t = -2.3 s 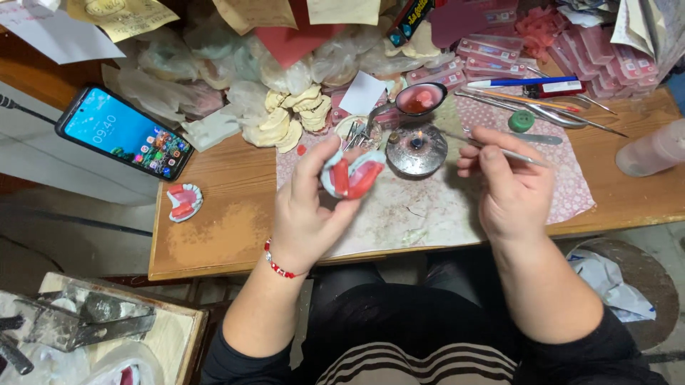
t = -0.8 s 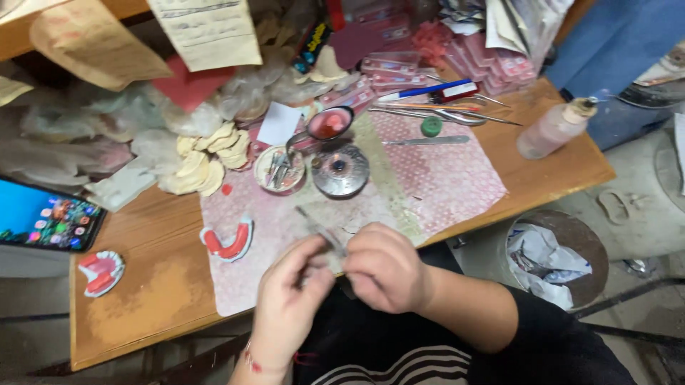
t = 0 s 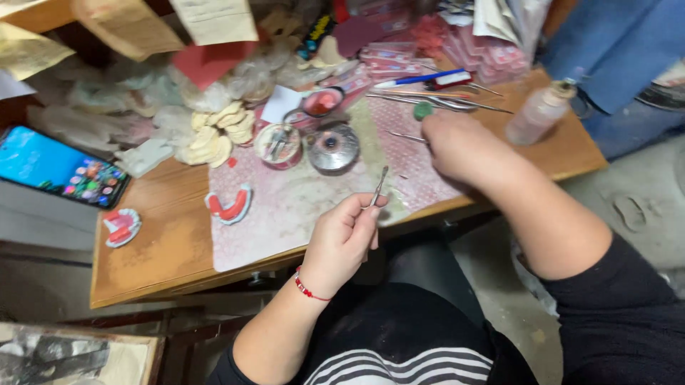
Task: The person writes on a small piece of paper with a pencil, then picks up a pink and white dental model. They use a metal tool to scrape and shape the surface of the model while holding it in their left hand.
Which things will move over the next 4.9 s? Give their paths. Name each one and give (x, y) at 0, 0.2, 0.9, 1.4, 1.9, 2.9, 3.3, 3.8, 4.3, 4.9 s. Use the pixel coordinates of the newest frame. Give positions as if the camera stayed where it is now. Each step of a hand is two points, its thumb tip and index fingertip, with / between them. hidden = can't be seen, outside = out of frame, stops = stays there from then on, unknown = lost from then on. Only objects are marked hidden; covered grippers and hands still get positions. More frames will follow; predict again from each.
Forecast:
pink and white dental model: (229, 204) (229, 204) (229, 204) (229, 204) (229, 204) (229, 204) (237, 210) (232, 194) (261, 165) (274, 172)
thin metal wax spatula: (374, 199) (453, 207) (626, 261) (622, 253) (605, 247) (375, 146) (385, 138) (385, 135) (375, 113) (341, 150)
flat metal scalpel: (420, 140) (529, 179) hidden hidden (683, 259) (499, 184) (409, 148) stops
left hand: (374, 209)/(387, 203) (452, 220)/(462, 215) (627, 267)/(623, 271) (617, 266)/(616, 254) (598, 263)/(596, 253) (309, 233)/(302, 212) (253, 221)/(208, 196) (254, 207)/(204, 167) (273, 183)/(233, 142) (270, 182)/(259, 150)
right hand: (440, 148)/(434, 140) (520, 191)/(518, 172) (676, 285)/(673, 290) outside/(684, 294) (675, 274)/(675, 269) (388, 153)/(382, 152) (396, 129)/(387, 132) (398, 125)/(382, 128) (384, 105)/(374, 105) (353, 136)/(343, 144)

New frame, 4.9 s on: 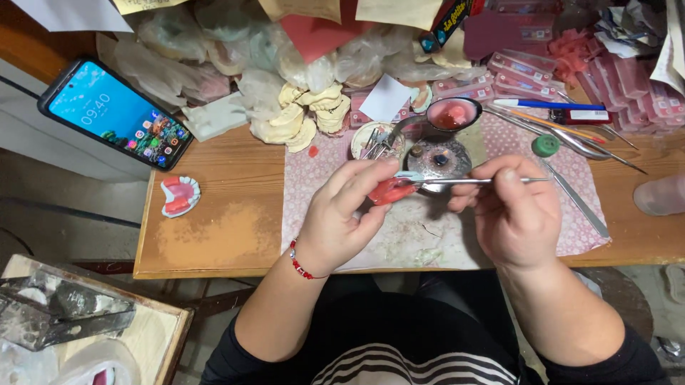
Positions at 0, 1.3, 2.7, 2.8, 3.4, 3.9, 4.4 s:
thin metal wax spatula: (476, 181) (478, 171) (528, 141) (501, 158) (477, 186) (514, 187) (526, 140)
left hand: (384, 199)/(392, 164) (372, 194)/(395, 161) (370, 195)/(395, 162) (371, 196)/(397, 164) (373, 199)/(395, 165) (378, 195)/(385, 163) (382, 195)/(376, 162)
right hand: (502, 171)/(479, 173) (509, 159)/(484, 163) (549, 128)/(520, 133) (524, 143)/(498, 150) (487, 182)/(467, 182) (515, 170)/(489, 170) (547, 131)/(521, 133)

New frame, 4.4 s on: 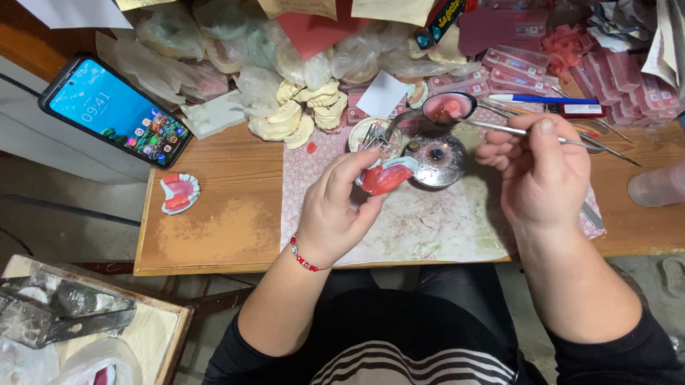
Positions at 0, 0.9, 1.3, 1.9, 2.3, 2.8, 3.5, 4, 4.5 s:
pink and white dental model: (385, 175) (389, 178) (385, 177) (381, 178) (378, 178) (383, 178) (387, 176) (386, 175) (392, 197)
thin metal wax spatula: (519, 132) (461, 194) (514, 129) (451, 190) (446, 199) (446, 204) (491, 207) (499, 195) (450, 185)
left hand: (379, 188)/(372, 155) (383, 188)/(375, 161) (383, 193)/(363, 155) (382, 196)/(354, 164) (382, 197)/(352, 163) (383, 195)/(361, 165) (378, 187)/(375, 156) (373, 190)/(378, 150) (397, 217)/(367, 177)
right hand: (540, 122)/(514, 125) (472, 192)/(450, 191) (532, 115)/(507, 118) (468, 190)/(445, 187) (452, 201)/(431, 198) (454, 205)/(435, 205) (495, 201)/(465, 195) (503, 190)/(477, 185) (405, 219)/(442, 202)

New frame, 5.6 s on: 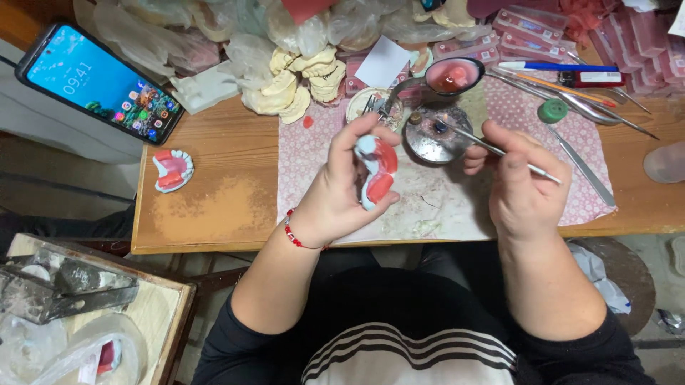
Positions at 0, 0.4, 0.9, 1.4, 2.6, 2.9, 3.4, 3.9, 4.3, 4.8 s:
pink and white dental model: (376, 171) (372, 160) (384, 143) (376, 134) (373, 133) (375, 133) stops
thin metal wax spatula: (500, 152) (505, 138) (505, 138) (510, 139) stops
left hand: (395, 192)/(376, 124) (395, 193)/(374, 129) (393, 151)/(392, 111) (379, 151)/(382, 96) (382, 155)/(381, 96) stops
right hand: (507, 153)/(490, 129) (519, 130)/(504, 131) (516, 131)/(503, 131) (520, 133)/(507, 132) stops

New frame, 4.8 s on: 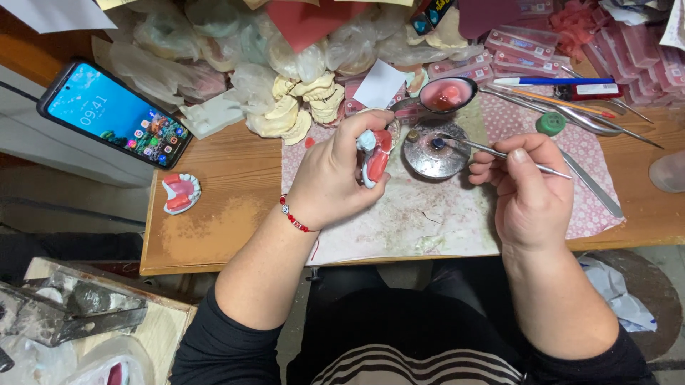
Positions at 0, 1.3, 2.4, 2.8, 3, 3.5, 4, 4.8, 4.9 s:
pink and white dental model: (375, 155) (380, 159) (386, 168) (386, 168) (386, 168) (385, 169) (383, 168) (377, 159) (378, 157)
thin metal wax spatula: (506, 157) (501, 162) (449, 192) (453, 192) (458, 191) (455, 192) (462, 191) (499, 161) (500, 161)
left hand: (381, 176)/(377, 121) (386, 177)/(384, 127) (390, 186)/(397, 137) (390, 184)/(398, 137) (389, 186)/(398, 136) (390, 187)/(397, 137) (388, 184)/(393, 138) (395, 184)/(379, 133) (395, 182)/(379, 132)
right hand: (513, 149)/(504, 148) (506, 161)/(486, 151) (453, 200)/(434, 189) (455, 199)/(435, 187) (453, 197)/(433, 186) (452, 204)/(431, 191) (459, 205)/(435, 193) (499, 153)/(482, 147) (499, 153)/(482, 147)

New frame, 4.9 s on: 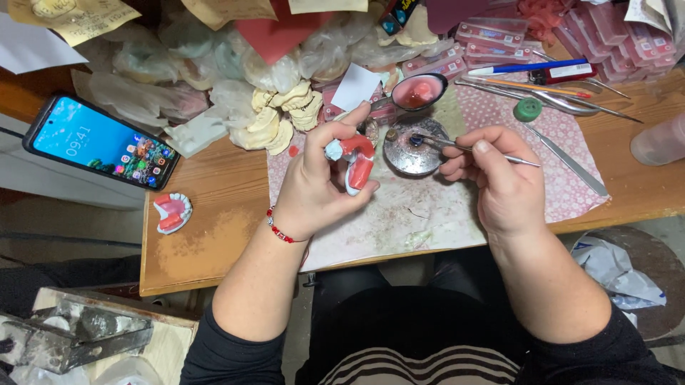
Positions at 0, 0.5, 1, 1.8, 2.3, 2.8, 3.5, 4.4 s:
pink and white dental model: (354, 160) (355, 161) (356, 161) (358, 162) (358, 162) (357, 162) (365, 173) (366, 171)
thin metal wax spatula: (478, 152) (481, 151) (481, 151) (485, 153) (484, 151) (483, 150) (442, 186) (434, 201)
left hand: (375, 183)/(352, 136) (371, 181)/(354, 137) (369, 183)/(355, 137) (368, 180)/(357, 134) (365, 178)/(358, 133) (363, 175)/(359, 134) (370, 178)/(371, 142) (369, 181)/(370, 140)
right hand: (476, 144)/(460, 139) (479, 144)/(464, 138) (479, 144)/(465, 138) (480, 144)/(470, 141) (481, 143)/(470, 140) (480, 143)/(471, 140) (441, 189)/(426, 178) (437, 201)/(419, 191)

